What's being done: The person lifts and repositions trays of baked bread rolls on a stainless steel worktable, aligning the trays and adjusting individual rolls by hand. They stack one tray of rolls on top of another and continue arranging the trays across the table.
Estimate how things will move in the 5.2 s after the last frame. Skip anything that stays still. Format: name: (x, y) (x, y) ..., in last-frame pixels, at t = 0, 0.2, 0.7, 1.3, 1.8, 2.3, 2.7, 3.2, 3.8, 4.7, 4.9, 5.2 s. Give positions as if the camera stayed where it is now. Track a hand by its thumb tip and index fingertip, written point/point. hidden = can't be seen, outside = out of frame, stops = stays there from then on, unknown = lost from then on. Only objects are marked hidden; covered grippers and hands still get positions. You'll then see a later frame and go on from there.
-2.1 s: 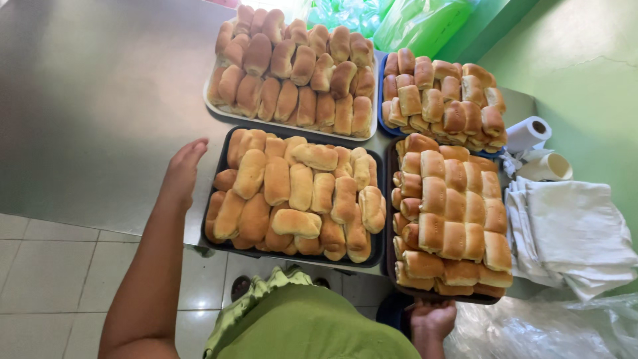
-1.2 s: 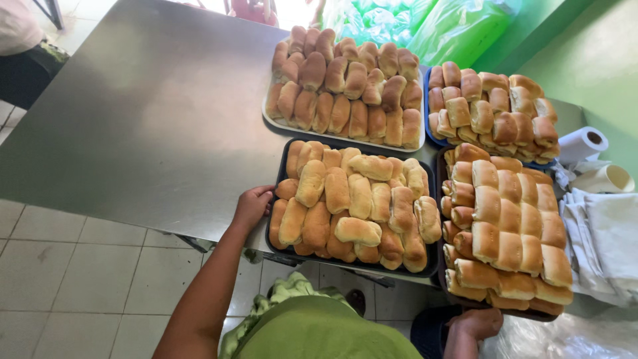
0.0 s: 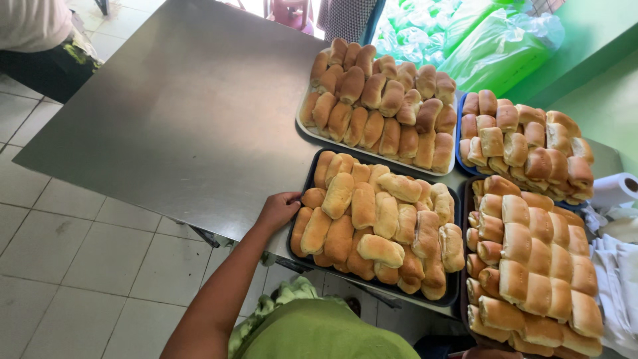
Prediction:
black tray of bread rolls: (376, 225) (378, 227) (374, 225) (361, 228) (363, 227) (368, 228) (371, 225) (372, 224) stops
brown tray of bread rolls: (530, 268) (531, 263) (527, 269) (508, 276) (511, 275) (513, 271) (518, 270) (525, 268) (526, 265) stops
left hand: (299, 202)/(300, 193) (300, 202)/(301, 191) (296, 203)/(299, 193) (270, 206)/(273, 197) (272, 205)/(275, 196) (274, 205)/(280, 195) (283, 203)/(289, 194) (289, 202)/(295, 192) (292, 202)/(296, 190) (294, 202)/(300, 190) stops
right hand: (510, 326)/(506, 326) (513, 317)/(509, 318) (516, 325)/(509, 325) (499, 341)/(495, 346) (500, 339)/(503, 349) (515, 356)/(504, 343) (522, 354)/(509, 341) (524, 352)/(510, 334) (526, 351)/(513, 334) (527, 341)/(514, 325) (519, 329)/(502, 323) (516, 329)/(500, 324)

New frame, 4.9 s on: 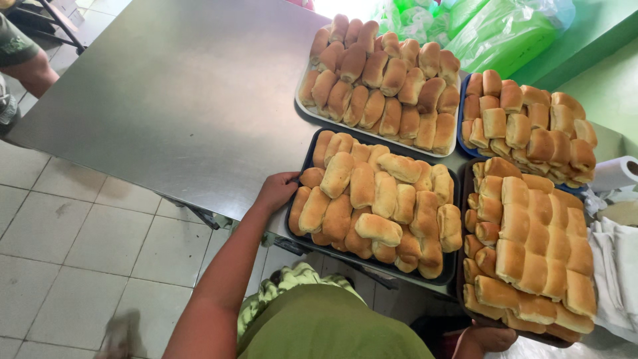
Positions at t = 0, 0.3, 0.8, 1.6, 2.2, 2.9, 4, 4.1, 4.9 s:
black tray of bread rolls: (375, 204) (375, 205) (376, 205) (375, 205) (375, 205) (373, 205) (365, 204) (361, 202) (359, 195)
left hand: (295, 184)/(301, 172) (295, 184)/(301, 172) (296, 184)/(302, 173) (296, 184)/(301, 172) (296, 184)/(302, 172) (293, 184)/(297, 172) (282, 183)/(286, 173) (276, 187)/(278, 178) (270, 186)/(272, 189)
right hand: (513, 310)/(496, 305) (510, 310)/(495, 305) (508, 313)/(494, 308) (517, 316)/(501, 304) (521, 318)/(506, 303) (522, 328)/(511, 310) (457, 303)/(442, 299) (434, 297)/(428, 297) (441, 270)/(432, 262)

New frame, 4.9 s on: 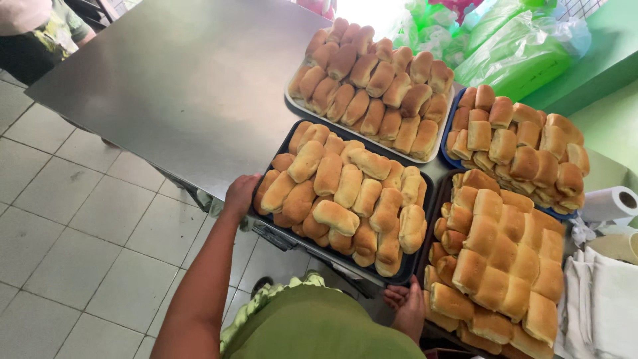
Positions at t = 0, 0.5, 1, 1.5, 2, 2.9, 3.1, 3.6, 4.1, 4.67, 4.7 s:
left hand: (256, 175)/(259, 179) (262, 170)/(262, 173) (261, 179)/(267, 174) (262, 184)/(269, 175) stops
right hand: (417, 286)/(411, 277) (417, 269)/(414, 267) (425, 263)/(429, 251) (420, 263)/(433, 254) (422, 263)/(442, 258) stops

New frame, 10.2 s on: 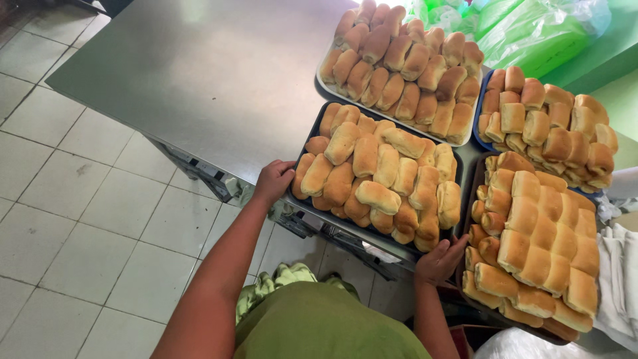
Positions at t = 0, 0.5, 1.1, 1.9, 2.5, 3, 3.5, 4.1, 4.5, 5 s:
black tray of bread rolls: (376, 178) (377, 179) (374, 179) (373, 179) (376, 174) (388, 172) stops
left hand: (292, 171)/(295, 162) (294, 171)/(296, 161) (291, 172)/(294, 163) (288, 171)/(290, 158) (268, 181)/(270, 170) (211, 317)/(210, 319) (223, 317)/(214, 312) (222, 338)/(220, 337) (223, 340)/(221, 339) outside
right hand: (446, 240)/(467, 235) (446, 240)/(467, 234) (444, 241)/(466, 236) (442, 241)/(464, 236) (419, 241)/(444, 227) (408, 223)/(408, 211) (406, 213)/(419, 190) (392, 246)/(390, 232) (372, 247)/(369, 238) (375, 240)/(370, 235)

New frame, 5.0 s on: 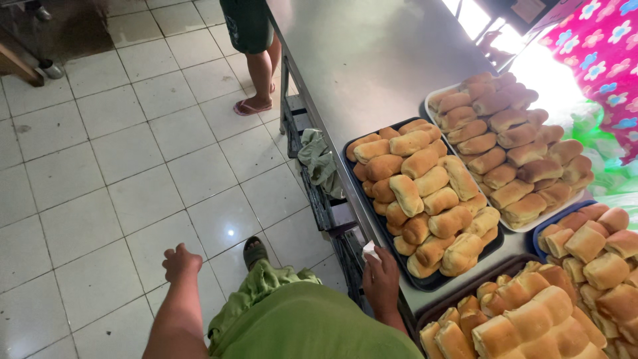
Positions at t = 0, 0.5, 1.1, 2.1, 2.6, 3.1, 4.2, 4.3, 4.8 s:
left hand: (195, 257)/(185, 243) (200, 258)/(199, 254) (199, 268)/(198, 266) (216, 251)/(210, 250) (223, 250)/(217, 246) (221, 254)/(214, 249) (236, 245)/(228, 239) stops
right hand: (368, 264)/(368, 256) (360, 263)/(359, 257) (354, 259)/(355, 253) (347, 256)/(352, 251) (347, 258)/(352, 253) (347, 259)/(352, 255) (343, 266)/(348, 261) stops

